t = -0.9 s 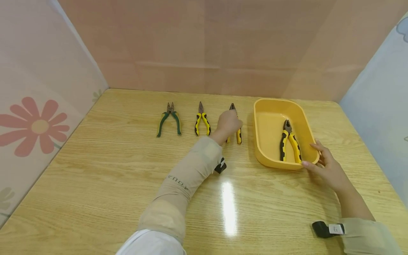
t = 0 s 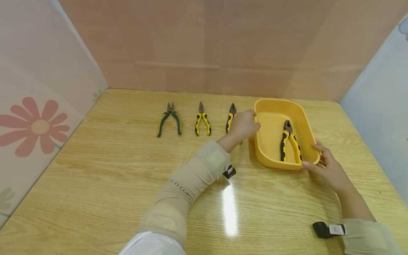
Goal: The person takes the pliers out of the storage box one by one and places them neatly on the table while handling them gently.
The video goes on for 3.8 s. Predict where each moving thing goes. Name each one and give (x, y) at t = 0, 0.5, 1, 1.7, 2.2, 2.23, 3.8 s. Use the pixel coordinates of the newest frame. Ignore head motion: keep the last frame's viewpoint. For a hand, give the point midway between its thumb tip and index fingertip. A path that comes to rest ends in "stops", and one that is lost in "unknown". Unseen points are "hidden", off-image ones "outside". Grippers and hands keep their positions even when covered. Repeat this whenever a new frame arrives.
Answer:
left hand: (262, 118) (271, 123) (283, 131) (288, 148) (289, 150) (289, 151) (293, 148)

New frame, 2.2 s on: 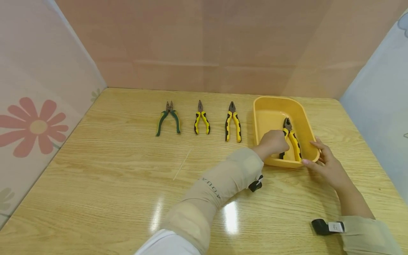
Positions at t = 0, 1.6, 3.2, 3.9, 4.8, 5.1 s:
large yellow and black combination pliers: (289, 137) (289, 137) (291, 140) (290, 129) (264, 124) (254, 123)
left hand: (288, 149) (292, 146) (290, 147) (290, 141) (262, 133) (251, 131)

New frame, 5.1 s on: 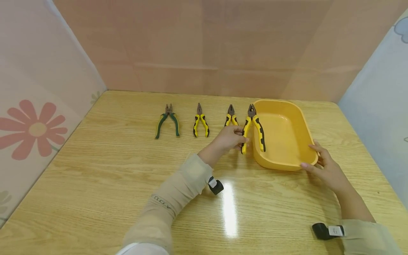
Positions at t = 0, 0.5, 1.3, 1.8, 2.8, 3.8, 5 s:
large yellow and black combination pliers: (253, 126) (236, 126) (211, 124) (195, 123) (165, 122) (143, 123) hidden
left hand: (250, 134) (234, 135) (209, 132) (193, 132) (160, 130) (138, 130) unknown

